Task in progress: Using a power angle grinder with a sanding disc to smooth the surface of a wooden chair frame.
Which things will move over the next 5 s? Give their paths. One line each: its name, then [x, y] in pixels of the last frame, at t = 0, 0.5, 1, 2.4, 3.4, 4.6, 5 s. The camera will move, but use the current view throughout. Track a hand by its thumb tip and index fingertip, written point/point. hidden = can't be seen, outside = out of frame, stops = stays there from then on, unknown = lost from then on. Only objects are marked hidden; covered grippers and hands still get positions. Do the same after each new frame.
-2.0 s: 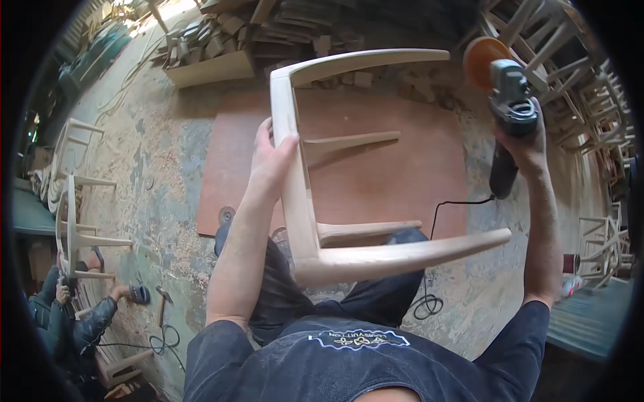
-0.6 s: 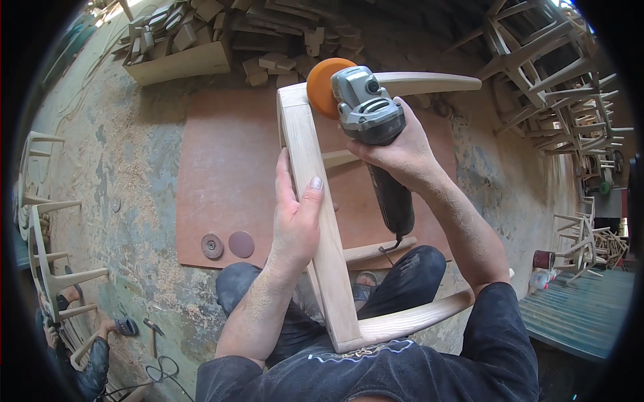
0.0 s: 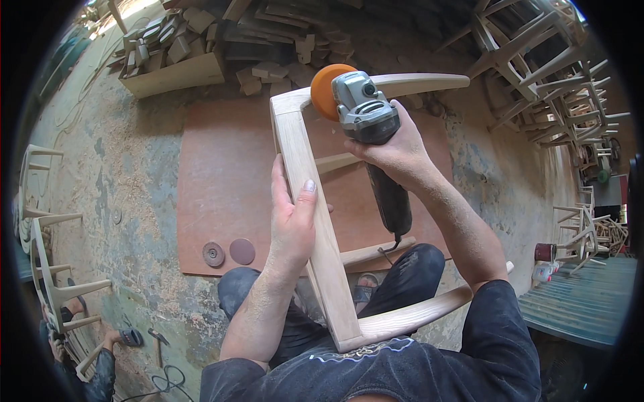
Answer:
angle grinder with orange sanding disc: [372, 138] [432, 135] [371, 138] [462, 128] [413, 127] [409, 123] [406, 136]
right hand: [345, 148]/[366, 118] [413, 129]/[429, 117] [344, 149]/[361, 114] [446, 116]/[451, 110] [382, 119]/[381, 97] [383, 123]/[386, 98] [383, 142]/[398, 113]

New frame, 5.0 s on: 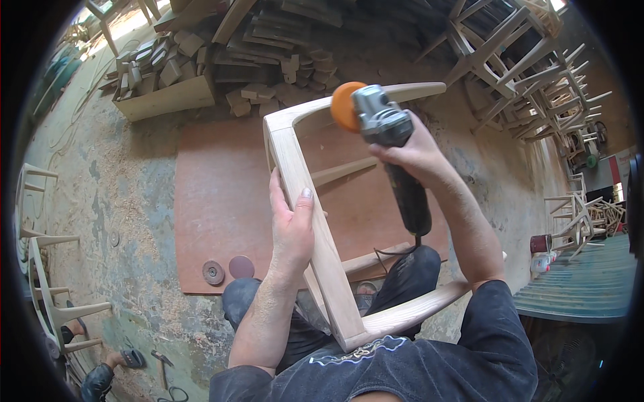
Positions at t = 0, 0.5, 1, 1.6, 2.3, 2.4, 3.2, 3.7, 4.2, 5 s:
light wooden chair frame: [309, 207] [309, 207] [302, 211] [306, 209] [306, 207] [307, 207] [305, 210] [299, 225] [300, 238] [255, 273]
angle grinder with orange sanding disc: [390, 144] [392, 143] [370, 150] [366, 153] [420, 139] [393, 139] [462, 128] [530, 213] [472, 224] [408, 193]
left hand: [304, 191]/[282, 168] [305, 191]/[284, 167] [298, 191]/[279, 168] [304, 190]/[283, 169] [303, 191]/[282, 167] [303, 190]/[282, 166] [300, 188]/[280, 165] [291, 221]/[277, 196] [308, 304]/[320, 283] [258, 332]/[252, 288]
right hand: [370, 151]/[382, 124] [370, 147]/[383, 124] [349, 158]/[366, 129] [344, 160]/[360, 131] [403, 134]/[413, 116] [374, 146]/[378, 115] [446, 113]/[448, 104] [538, 198]/[541, 199] [486, 211]/[484, 209] [388, 202]/[408, 183]

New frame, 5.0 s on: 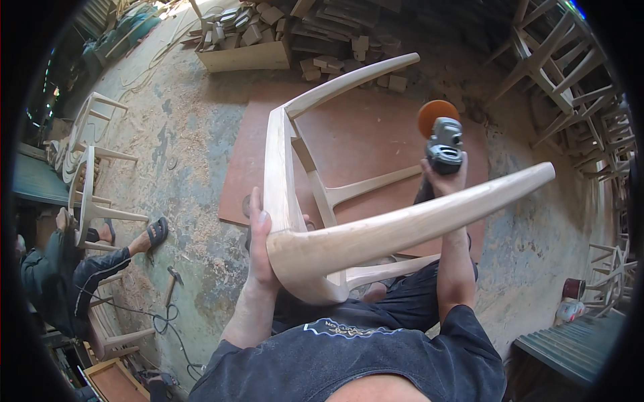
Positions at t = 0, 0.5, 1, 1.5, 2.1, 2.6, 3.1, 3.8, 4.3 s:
angle grinder with orange sanding disc: [442, 159] [334, 130] [326, 127] [330, 127] [327, 125] [325, 123] [326, 121] [327, 118] [328, 116]
left hand: [260, 213]/[275, 192] [291, 274]/[274, 210] [290, 277]/[282, 222] [293, 277]/[283, 222] [298, 278]/[285, 223] stops
right hand: [421, 161]/[443, 151] [315, 137]/[336, 122] [307, 134]/[325, 117] [310, 133]/[330, 115] [307, 131]/[326, 113] [304, 129]/[324, 108] [305, 126]/[326, 106] [305, 121]/[328, 103] [304, 119]/[325, 98]

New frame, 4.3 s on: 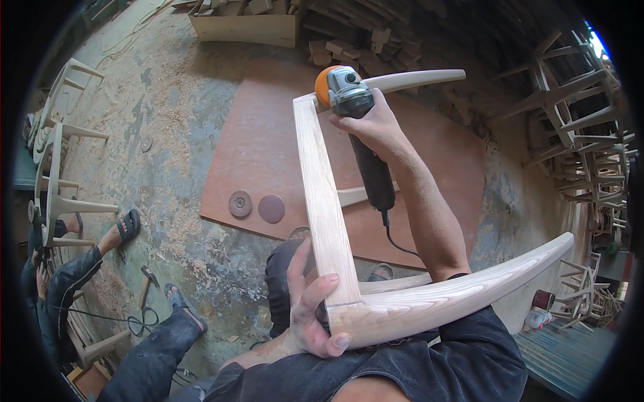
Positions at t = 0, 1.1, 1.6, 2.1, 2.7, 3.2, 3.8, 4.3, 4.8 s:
angle grinder with orange sanding disc: [358, 122] [362, 119] [395, 130] [349, 140] [349, 143] [350, 141] [351, 146] [344, 150] [341, 148]
left hand: [351, 339]/[334, 278] [347, 339]/[334, 280] [343, 341]/[329, 280] [342, 342]/[327, 282] [342, 344]/[321, 280] stops
right hand: [332, 122]/[354, 98] [334, 112]/[356, 89] [373, 127]/[395, 113] [324, 145]/[348, 124] [326, 147]/[353, 126] [327, 140]/[352, 124] [328, 147]/[354, 132] [323, 154]/[349, 137] [322, 153]/[346, 136]

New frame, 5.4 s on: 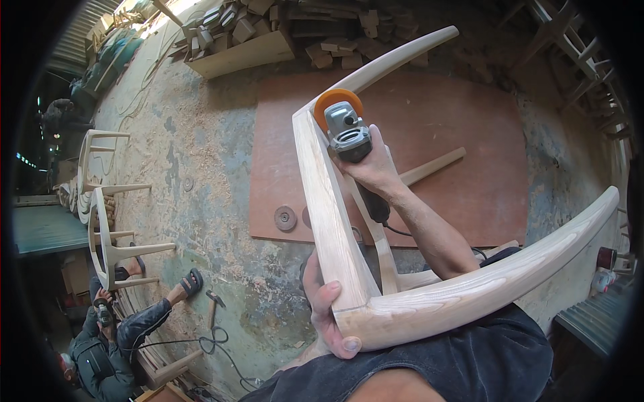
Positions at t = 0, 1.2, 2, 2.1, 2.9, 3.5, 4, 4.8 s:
angle grinder with orange sanding disc: [354, 150] [371, 146] [367, 147] [367, 147] [374, 146] [396, 132] [390, 135] [388, 135]
right hand: [336, 161]/[355, 137] [352, 153]/[372, 131] [352, 158]/[366, 135] [352, 158]/[366, 135] [356, 157]/[372, 134] [379, 139]/[395, 119] [374, 141]/[389, 119] [372, 143]/[385, 119]

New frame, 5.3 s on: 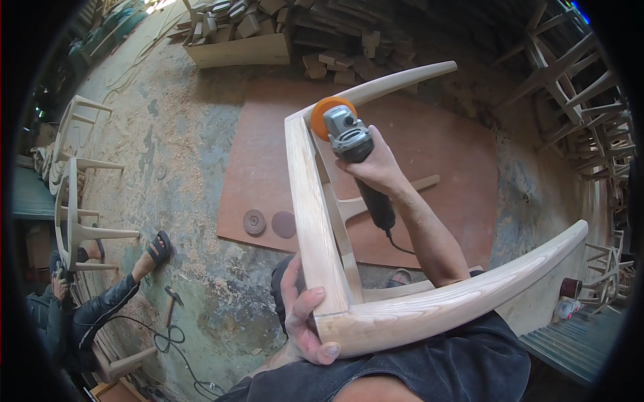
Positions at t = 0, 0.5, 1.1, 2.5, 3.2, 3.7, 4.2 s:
angle grinder with orange sanding disc: [356, 156] [383, 144] [361, 147] [367, 141] [409, 128] [360, 137] [395, 127]
right hand: [337, 163]/[354, 140] [361, 146]/[382, 130] [343, 154]/[361, 131] [346, 147]/[363, 122] [385, 122]/[403, 104] [338, 140]/[352, 112] [371, 125]/[387, 100]

